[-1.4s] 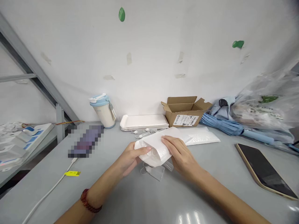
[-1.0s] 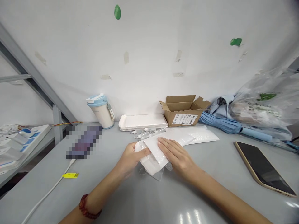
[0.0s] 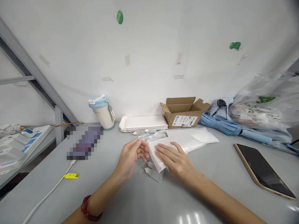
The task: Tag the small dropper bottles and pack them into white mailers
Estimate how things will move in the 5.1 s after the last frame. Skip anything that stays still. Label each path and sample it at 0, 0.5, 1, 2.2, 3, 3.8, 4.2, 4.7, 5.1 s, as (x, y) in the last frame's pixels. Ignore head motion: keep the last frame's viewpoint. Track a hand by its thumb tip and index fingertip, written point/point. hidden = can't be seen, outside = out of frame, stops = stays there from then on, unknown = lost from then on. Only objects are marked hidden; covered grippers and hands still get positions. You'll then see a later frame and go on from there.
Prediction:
white bubble mailer: (175, 147) (184, 147) (197, 139) (192, 133) stops
white bubble mailer: (143, 123) (143, 123) (143, 123) (143, 123) (138, 125) (157, 131) (168, 147) (177, 148) (181, 141)
left hand: (143, 139)/(148, 147) (155, 155)/(162, 148) (169, 143)/(168, 149) (147, 126)/(149, 126) (141, 136)/(145, 131) (135, 131)/(133, 123) (148, 145)/(150, 136) (152, 143)/(152, 153) (145, 142)/(143, 147)
right hand: (167, 156)/(156, 153) (171, 153)/(167, 160) (180, 137)/(177, 134) (191, 139)/(181, 129) (172, 143)/(173, 129) (184, 143)/(169, 130) (165, 161)/(163, 135) (167, 157)/(163, 138) (172, 150)/(169, 131)

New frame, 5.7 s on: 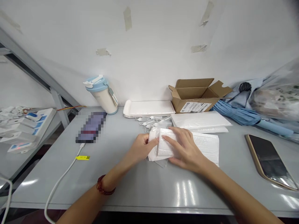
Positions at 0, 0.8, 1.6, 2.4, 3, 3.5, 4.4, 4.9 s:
white bubble mailer: (185, 146) (195, 137) (191, 141) (194, 137) (191, 144) (197, 135) (192, 141) (192, 145)
small clear dropper bottle: (161, 155) (161, 155) (161, 155) (165, 149) hidden hidden hidden hidden
small clear dropper bottle: (171, 153) (171, 153) (171, 153) (171, 153) (171, 153) (171, 153) (162, 137) hidden
left hand: (161, 139)/(156, 147) (149, 158)/(149, 160) (156, 137)/(159, 133) (154, 148)/(153, 149) (159, 141)/(165, 142) (160, 150)/(163, 148) (156, 138)/(159, 140) (162, 147)/(168, 148)
right hand: (169, 154)/(163, 138) (183, 138)/(177, 127) (180, 142)/(173, 132) (183, 138)/(177, 127) (176, 145)/(169, 136) (185, 135)/(181, 124) (179, 142)/(172, 132) (176, 146)/(169, 137)

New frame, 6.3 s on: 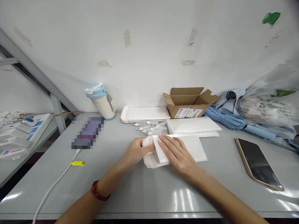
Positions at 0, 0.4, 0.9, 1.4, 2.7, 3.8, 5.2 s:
white bubble mailer: (176, 151) (175, 153) (187, 148) (214, 154) (219, 152) (216, 146) (216, 146)
left hand: (158, 146)/(156, 148) (156, 148)/(156, 147) (153, 138)/(158, 142) (163, 153)/(173, 143) (186, 167)/(179, 169) (142, 119)/(143, 119) (146, 134)/(150, 130)
right hand: (169, 152)/(158, 143) (164, 157)/(154, 148) (169, 151)/(161, 145) (174, 157)/(172, 158) (180, 138)/(179, 142) (181, 134)/(180, 131) (169, 144)/(167, 133)

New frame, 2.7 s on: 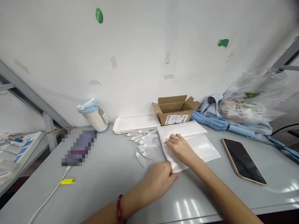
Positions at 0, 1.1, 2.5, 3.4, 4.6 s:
white bubble mailer: (192, 152) (187, 148) stops
white bubble mailer: (136, 123) (137, 124) (135, 126) (127, 127) (158, 137)
left hand: (176, 173)/(171, 176) (134, 129)/(134, 129) (135, 143)/(139, 139) (119, 138)/(121, 133) (131, 138)/(127, 134)
right hand: (170, 144)/(169, 149) (171, 141)/(169, 138) (158, 151)/(154, 140) (195, 125)/(200, 125) (171, 144)/(157, 136)

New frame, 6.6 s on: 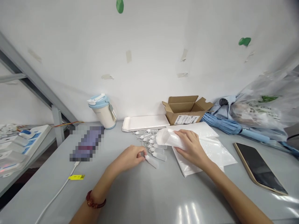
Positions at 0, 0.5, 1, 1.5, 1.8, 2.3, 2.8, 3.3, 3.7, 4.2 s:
white bubble mailer: (189, 144) (188, 149) (191, 148) (192, 148) (192, 150) (190, 152) (194, 148) (195, 146) (192, 151) (191, 154)
small clear dropper bottle: (152, 162) (154, 142) hidden hidden hidden hidden hidden hidden hidden hidden
small clear dropper bottle: (159, 156) (159, 156) (159, 156) (162, 164) (163, 165) (163, 165) (163, 165) (161, 161) (161, 145) hidden
left hand: (146, 157)/(148, 159) (147, 147)/(155, 143) (147, 146)/(151, 147) (157, 166)/(154, 161) (153, 150)/(155, 155) (154, 147)/(154, 156) (151, 143)/(156, 148) (159, 166)/(156, 171) (151, 144)/(154, 152) (155, 149)/(157, 155)
right hand: (177, 144)/(174, 132) (176, 151)/(168, 138) (178, 147)/(173, 134) (178, 147)/(173, 134) (177, 149)/(170, 137) (176, 152)/(168, 140) (179, 146)/(174, 134) (179, 145)/(176, 132) (178, 150)/(170, 138) (176, 154)/(168, 142)

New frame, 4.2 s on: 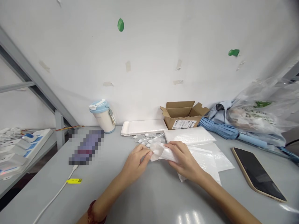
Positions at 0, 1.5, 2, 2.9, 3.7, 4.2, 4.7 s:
white bubble mailer: (186, 158) (185, 164) (178, 153) (190, 146) (183, 149) (182, 157) (173, 158)
left hand: (151, 153)/(153, 160) (159, 165)/(152, 170) (153, 151)/(150, 158) (150, 156)/(153, 151) (146, 148)/(148, 151) (155, 159)/(159, 159) (157, 159)/(157, 158)
right hand: (172, 158)/(164, 146) (169, 173)/(157, 161) (177, 158)/(167, 142) (181, 148)/(176, 136) (178, 151)/(171, 139) (174, 159)/(164, 147) (173, 161)/(164, 148)

